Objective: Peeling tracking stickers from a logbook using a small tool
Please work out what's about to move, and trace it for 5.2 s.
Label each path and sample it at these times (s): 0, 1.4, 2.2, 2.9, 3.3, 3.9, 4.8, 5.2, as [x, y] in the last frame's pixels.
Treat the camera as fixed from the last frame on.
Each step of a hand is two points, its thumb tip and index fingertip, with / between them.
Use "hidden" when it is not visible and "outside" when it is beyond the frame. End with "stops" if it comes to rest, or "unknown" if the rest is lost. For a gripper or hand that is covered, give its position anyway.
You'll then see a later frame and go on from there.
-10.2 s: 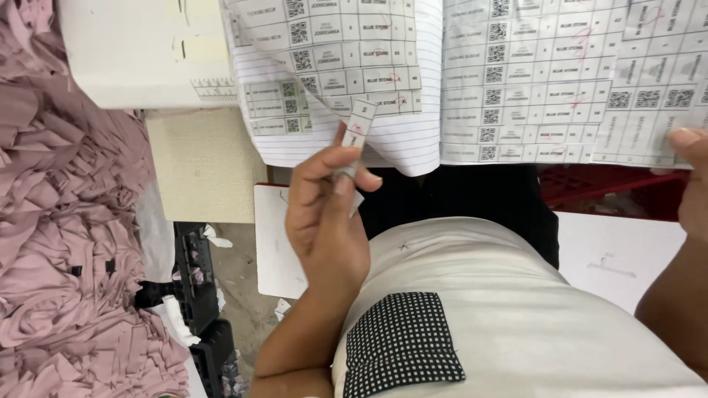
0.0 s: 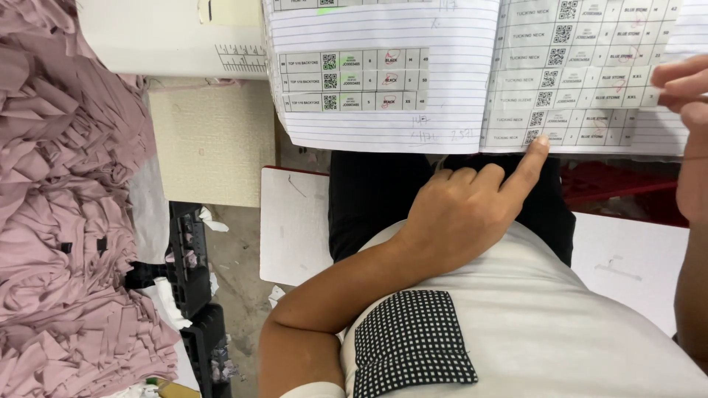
lined logbook with QR stickers: [492, 72] [484, 84] [483, 75] [484, 73] [484, 78] [478, 91] [481, 89] [482, 86]
long white QR tracking sticker: [575, 97] [575, 97] hidden hidden hidden [548, 109] [549, 107] [553, 104]
left hand: [496, 173]/[542, 143] [534, 187]/[547, 150] [596, 83]/[596, 79] [592, 69]/[587, 74] [617, 85]/[611, 83] [528, 157]/[557, 140] [539, 165]/[542, 135] [546, 178]/[543, 141]
right hand: [683, 101]/[662, 91] outside/[698, 63] [646, 109]/[626, 93] [635, 113]/[617, 105] [627, 110]/[620, 60] [607, 96]/[600, 91] [603, 105]/[604, 95] [620, 96]/[612, 88]

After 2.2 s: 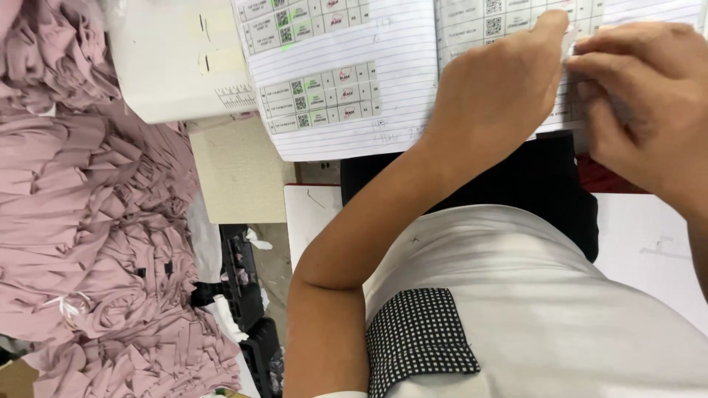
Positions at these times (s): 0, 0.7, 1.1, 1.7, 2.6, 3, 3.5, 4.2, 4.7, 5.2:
lined logbook with QR stickers: [438, 69] [437, 67] [438, 71] [441, 84] [443, 82] [443, 79] [445, 77] [450, 69] [454, 62] [435, 69]
short white label strip with red mark: hidden hidden [525, 138] hidden hidden hidden hidden hidden hidden [519, 154]
long white QR tracking sticker: hidden hidden hidden [513, 89] [513, 87] [516, 83] [525, 83] [546, 73] hidden hidden
left hand: [546, 56]/[544, 53] [538, 44]/[536, 50] [555, 56]/[552, 55] [490, 137]/[513, 117] [498, 143]/[496, 114] [507, 155]/[495, 120] [460, 125]/[448, 105] [462, 114]/[440, 58] [587, 67]/[571, 34] [544, 57]/[544, 44]
right hand: [600, 72]/[575, 61] [589, 78]/[569, 74] [592, 76]/[569, 31] [575, 66]/[565, 63] [573, 75]/[571, 65] [588, 64]/[577, 57] [593, 58]/[591, 51] [639, 29]/[637, 8] [640, 8]/[626, 13] unknown

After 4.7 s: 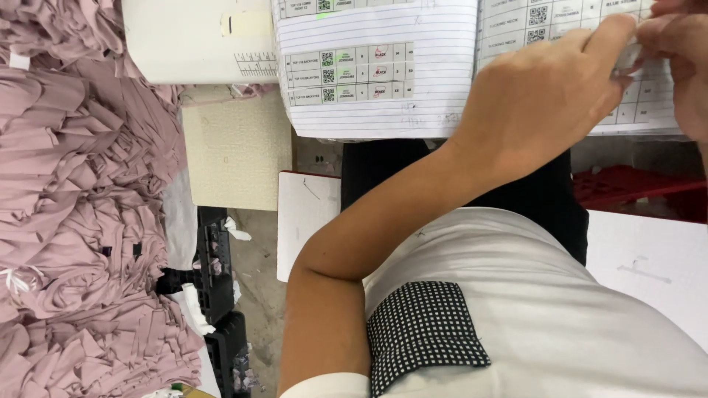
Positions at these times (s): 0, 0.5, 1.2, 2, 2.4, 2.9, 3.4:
lined logbook with QR stickers: [476, 64] [481, 56] [492, 49] [491, 50] [494, 51] [488, 67] [492, 67]
short white label strip with red mark: hidden [554, 148] [375, 155] [377, 161] [383, 162] [521, 153] hidden
left hand: [612, 79]/[605, 43] [596, 53]/[593, 43] [454, 60]/[454, 38] [455, 71]/[460, 46] [458, 76]/[464, 50] [576, 69]/[576, 50] [493, 115]/[478, 78]

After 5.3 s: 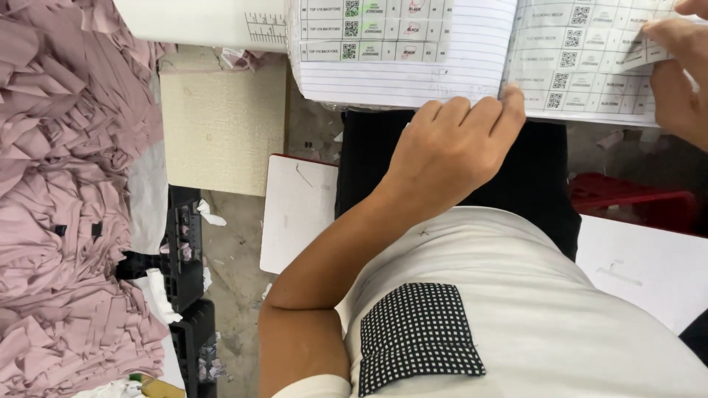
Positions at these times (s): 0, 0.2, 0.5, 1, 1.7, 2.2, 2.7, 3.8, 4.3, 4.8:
lined logbook with QR stickers: [509, 53] [507, 52] [496, 51] [489, 49] [499, 45] [498, 45] [511, 38] [515, 38] [514, 49] [499, 47]
long white QR tracking sticker: hidden [594, 65] [591, 65] [596, 62] [609, 64] [606, 60] [616, 60] [616, 60] [578, 67] [652, 61]
left hand: [486, 94]/[509, 91] [522, 76]/[545, 70] [564, 87]/[580, 49] [583, 51]/[572, 77] [570, 51]/[575, 68] [560, 46]/[568, 68] [573, 52]/[569, 74] [604, 60]/[574, 87] [530, 37]/[517, 27] [629, 77]/[623, 47]

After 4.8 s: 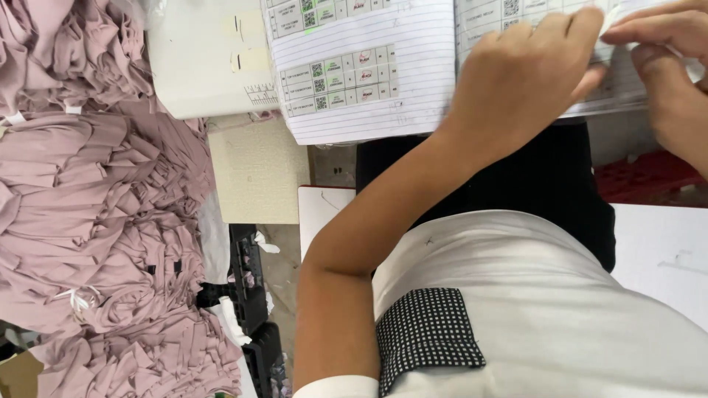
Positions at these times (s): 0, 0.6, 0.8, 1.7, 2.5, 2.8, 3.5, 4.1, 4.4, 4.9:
lined logbook with QR stickers: [457, 62] [448, 46] [447, 38] [453, 35] [456, 34] stops
long white QR tracking sticker: [603, 46] [571, 48] [558, 54] [566, 51] [573, 51] [573, 52] [571, 60] stops
left hand: [589, 64]/[568, 41] [564, 32]/[542, 35] [560, 35]/[535, 42] [560, 43]/[533, 52] [566, 40]/[543, 49] [560, 43]/[536, 56] [552, 63]/[533, 70] [551, 64]/[529, 73] [544, 63]/[523, 74] [554, 58]/[523, 74]
right hand: [649, 37]/[614, 34] [608, 56]/[576, 40] [603, 54]/[575, 38] [607, 56]/[580, 48] [611, 53]/[585, 48] stops

